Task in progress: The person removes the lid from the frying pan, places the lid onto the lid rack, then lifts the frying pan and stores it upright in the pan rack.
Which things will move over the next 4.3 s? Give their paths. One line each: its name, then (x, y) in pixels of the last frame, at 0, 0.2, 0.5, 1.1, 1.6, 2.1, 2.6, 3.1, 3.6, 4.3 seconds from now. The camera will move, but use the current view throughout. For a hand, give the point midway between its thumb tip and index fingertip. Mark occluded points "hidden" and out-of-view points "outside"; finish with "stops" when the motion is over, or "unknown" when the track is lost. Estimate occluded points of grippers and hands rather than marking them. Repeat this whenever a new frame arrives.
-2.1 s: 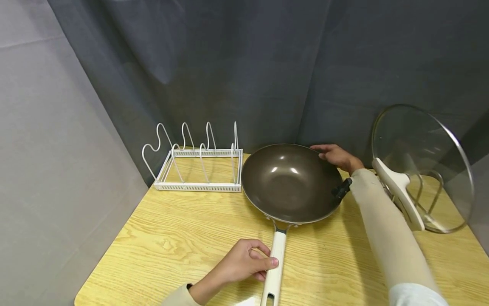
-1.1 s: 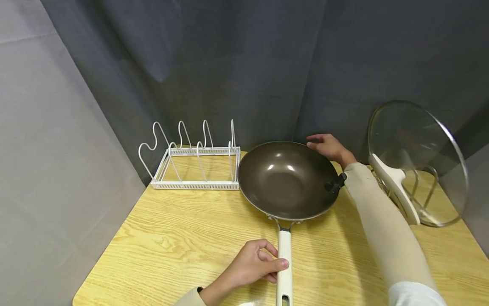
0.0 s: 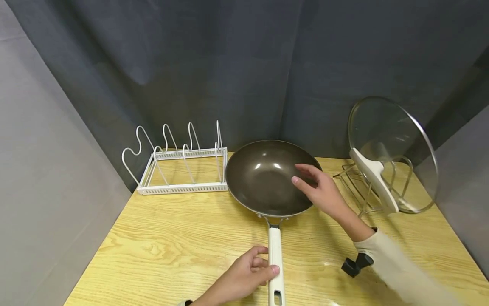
left hand: (280, 256) (282, 263) (283, 264) (287, 268) (286, 266) (283, 266) (285, 269) (288, 267) (287, 272) (288, 266)
right hand: (300, 172) (300, 186) (298, 207) (281, 231) (268, 222) (270, 221) (270, 220) (271, 223) stops

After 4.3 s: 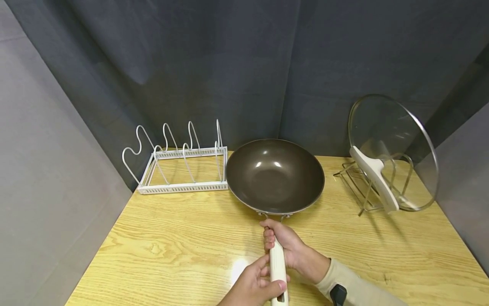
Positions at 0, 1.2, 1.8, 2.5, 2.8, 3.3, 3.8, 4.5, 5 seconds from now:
white frying pan with dark interior: (275, 183) (276, 178) (277, 163) (271, 147) (269, 141) (265, 131) (256, 119) (242, 105) (231, 99)
left hand: (288, 264) (285, 262) (285, 256) (278, 246) (277, 243) (271, 236) (267, 229) (260, 221) (253, 219)
right hand: (271, 225) (272, 223) (272, 212) (266, 201) (264, 197) (260, 188) (255, 180) (245, 171) (237, 167)

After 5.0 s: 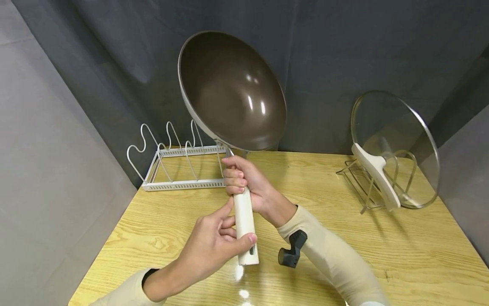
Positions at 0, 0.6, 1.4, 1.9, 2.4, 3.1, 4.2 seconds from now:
white frying pan with dark interior: (232, 97) (216, 89) (201, 87) (194, 82) (188, 80) (183, 80) (182, 91)
left hand: (254, 215) (244, 211) (233, 208) (229, 207) (222, 206) (218, 207) (215, 211)
right hand: (239, 164) (229, 160) (218, 159) (214, 159) (207, 159) (204, 159) (201, 165)

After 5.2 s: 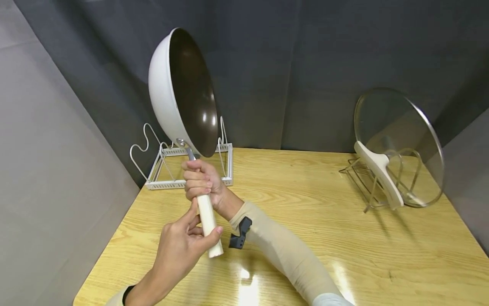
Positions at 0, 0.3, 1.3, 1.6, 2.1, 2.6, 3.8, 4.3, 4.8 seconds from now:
white frying pan with dark interior: (184, 98) (185, 99) (190, 108) (193, 111) (194, 111) (196, 112) (199, 116) stops
left hand: (219, 211) (219, 212) (222, 214) (223, 213) (223, 213) (223, 212) (226, 210) (228, 210) (231, 213)
right hand: (204, 167) (203, 168) (207, 171) (210, 171) (211, 171) stops

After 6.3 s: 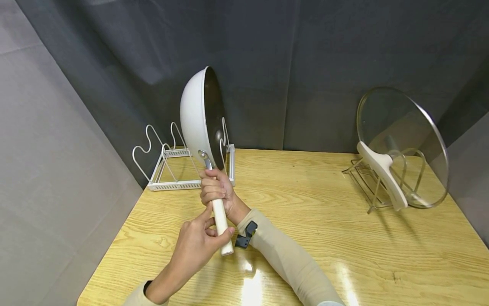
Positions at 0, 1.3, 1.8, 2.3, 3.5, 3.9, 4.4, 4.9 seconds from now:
white frying pan with dark interior: (203, 123) (205, 127) (205, 129) (206, 130) (208, 134) stops
right hand: (220, 175) (221, 177) (222, 178) (222, 179) (224, 181) stops

